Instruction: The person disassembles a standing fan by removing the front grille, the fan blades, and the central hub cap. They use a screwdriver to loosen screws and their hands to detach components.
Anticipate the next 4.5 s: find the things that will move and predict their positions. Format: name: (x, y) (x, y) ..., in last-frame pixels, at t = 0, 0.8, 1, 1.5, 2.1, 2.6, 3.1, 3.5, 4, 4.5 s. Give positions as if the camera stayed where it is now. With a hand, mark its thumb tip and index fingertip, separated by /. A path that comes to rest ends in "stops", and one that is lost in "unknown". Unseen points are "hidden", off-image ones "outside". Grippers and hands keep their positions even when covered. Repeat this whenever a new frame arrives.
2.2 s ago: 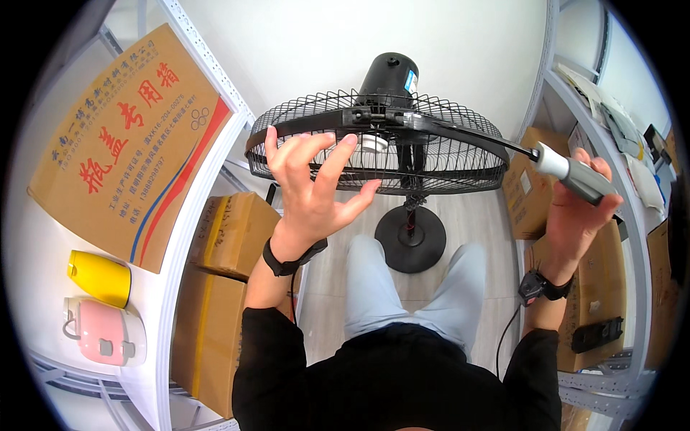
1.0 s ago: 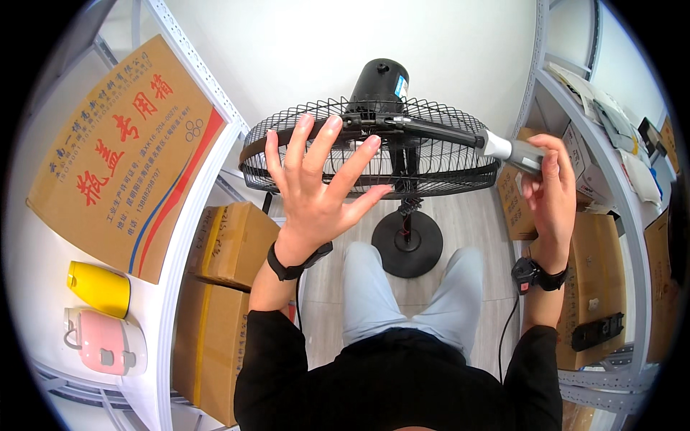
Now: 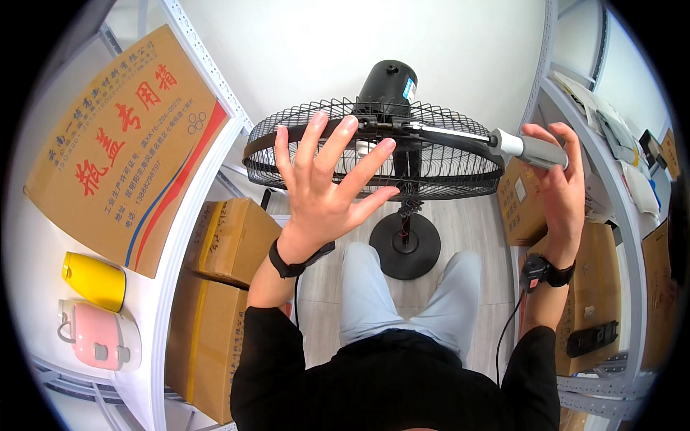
gray-handled screwdriver: (509, 143) (504, 149) (512, 146) (518, 147) (521, 142) (537, 170) (507, 172) (489, 194) (500, 234) (502, 199)
black front fan grille with rim: (379, 183) (375, 184) (378, 181) (378, 182) (380, 179) (384, 182) (377, 180) (368, 183) (373, 202) (362, 196)
black standing fan with rear grille: (384, 111) (384, 111) (384, 111) (384, 111) (384, 111) (384, 111) (384, 111) (384, 111) (387, 131) (383, 127)
right hand: (544, 153)/(545, 129) (539, 158)/(540, 132) (543, 161)/(550, 128) (546, 171)/(569, 135) (551, 168)/(561, 134) (508, 174)/(515, 149) (482, 167)/(496, 153) (495, 185)/(491, 159) (493, 221)/(497, 200) (480, 218)/(478, 193)

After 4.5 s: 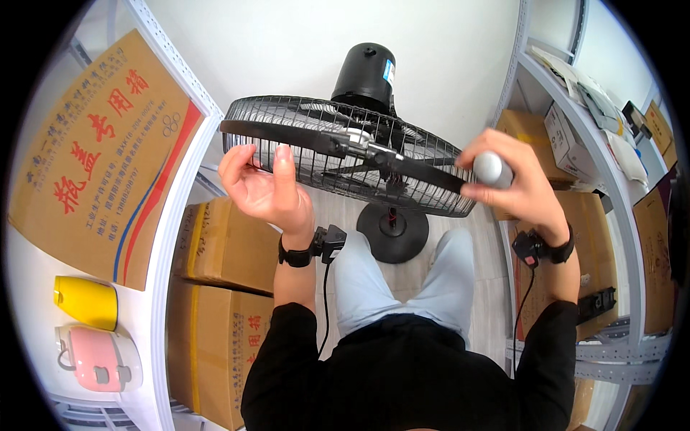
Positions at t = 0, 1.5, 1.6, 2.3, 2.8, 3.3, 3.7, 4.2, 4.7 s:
gray-handled screwdriver: (493, 169) (437, 149) (436, 154) (451, 134) (457, 120) (509, 159) (446, 189) (413, 259) (391, 258)
black front fan grille with rim: (347, 178) (291, 186) (292, 191) (322, 197) (323, 183) (330, 169) (335, 174) (313, 230) (296, 260)
left hand: (279, 152)/(245, 147) (277, 144)/(265, 119) (284, 144)/(275, 123) (274, 138)/(255, 123) (303, 113)/(273, 82) (315, 106)/(312, 87) (322, 105)/(319, 87) (275, 165)/(265, 158) (261, 215)/(260, 207)
right hand: (472, 191)/(467, 165) (423, 150)/(416, 134) (423, 152)/(417, 135) (443, 131)/(426, 118) (449, 127)/(434, 106) (475, 171)/(476, 141) (451, 173)/(441, 137) (410, 250)/(397, 221) (380, 268)/(365, 222)

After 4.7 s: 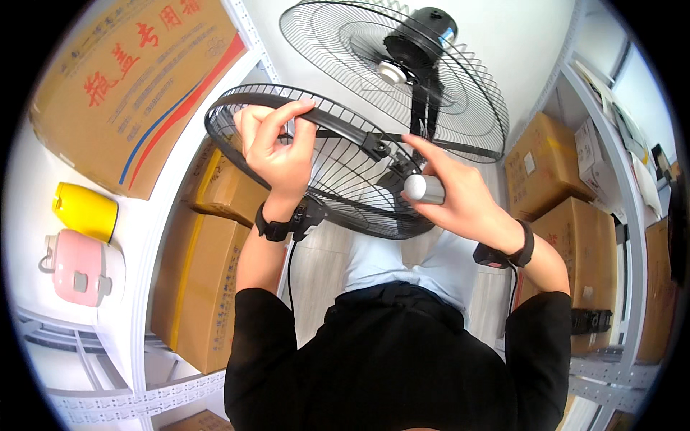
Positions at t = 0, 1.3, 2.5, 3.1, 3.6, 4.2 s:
gray-handled screwdriver: (425, 189) (508, 198) (382, 199) (388, 231) (327, 221) (264, 252)
black front fan grille with rim: (329, 167) (460, 182) (324, 164) (329, 174) (266, 169) (196, 240)
left hand: (304, 117)/(308, 102) (417, 165)/(427, 145) (245, 164)/(270, 176) (268, 210)/(261, 190) (229, 232)/(201, 215) (207, 313)/(183, 309)
right hand: (411, 198)/(406, 145) (504, 213)/(509, 194) (395, 194)/(380, 180) (393, 222)/(383, 215) (332, 216)/(322, 211) (266, 243)/(245, 246)

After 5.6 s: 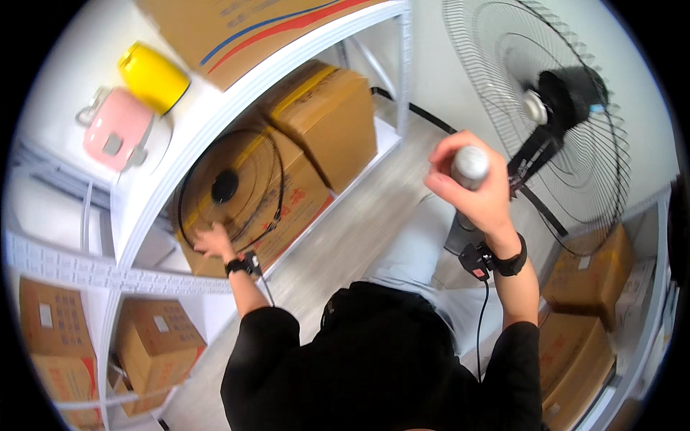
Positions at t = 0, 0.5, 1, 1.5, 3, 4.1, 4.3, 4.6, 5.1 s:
gray-handled screwdriver: (470, 167) (602, 286) (625, 401) (626, 393) (634, 248) (652, 232) (647, 230) (644, 236) (632, 239)
black standing fan with rear grille: (557, 100) (557, 100) (557, 100) (565, 111) (543, 101) (564, 103) (551, 100) (548, 107) (543, 99)
left hand: (215, 223)/(196, 230) (293, 146)/(290, 131) (522, 50)/(512, 3) (578, 59)/(589, 45) (446, 60)/(444, 52) (466, 41)/(467, 35) (454, 48)/(456, 45) (457, 64)/(424, 46) (545, 130)/(536, 95)
right hand: (420, 184)/(434, 163) (542, 371)/(572, 273) (605, 430)/(598, 385) (609, 414)/(612, 372) (631, 222)/(634, 226) (645, 212)/(645, 216) (640, 209)/(641, 214) (637, 217)/(639, 222) (628, 218)/(629, 227)

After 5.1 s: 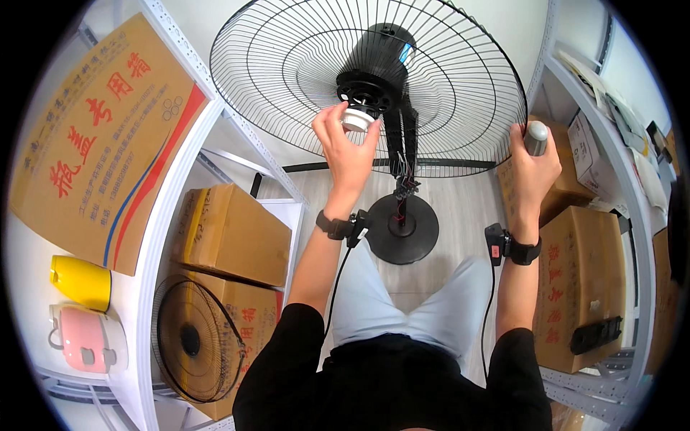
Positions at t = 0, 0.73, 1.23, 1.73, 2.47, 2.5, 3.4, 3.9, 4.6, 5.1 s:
gray-handled screwdriver: (536, 138) (534, 146) (529, 143) (530, 145) (529, 144) (530, 144) (522, 147) (522, 141) (536, 152) (549, 149)
right hand: (516, 125)/(525, 130) (514, 133)/(521, 134) (509, 131)/(517, 131) (509, 133)/(516, 133) (508, 133)/(516, 134) (508, 133)/(515, 134) (500, 133)/(511, 126) (496, 130)/(504, 114) (508, 122)/(517, 129) (524, 116)/(535, 127)

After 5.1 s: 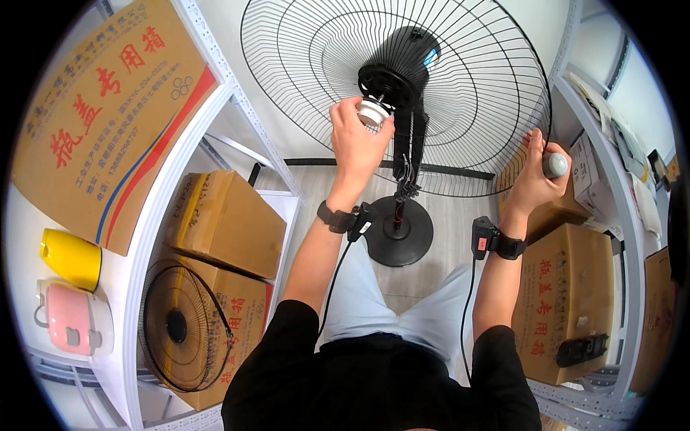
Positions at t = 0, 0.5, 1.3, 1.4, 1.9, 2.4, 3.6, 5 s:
left hand: (388, 119)/(359, 103) (394, 116)/(358, 98) (384, 122)/(353, 100) (378, 121)/(355, 113) (376, 119)/(362, 118) (380, 118)/(352, 111) (379, 120)/(348, 102) (385, 126)/(359, 105)

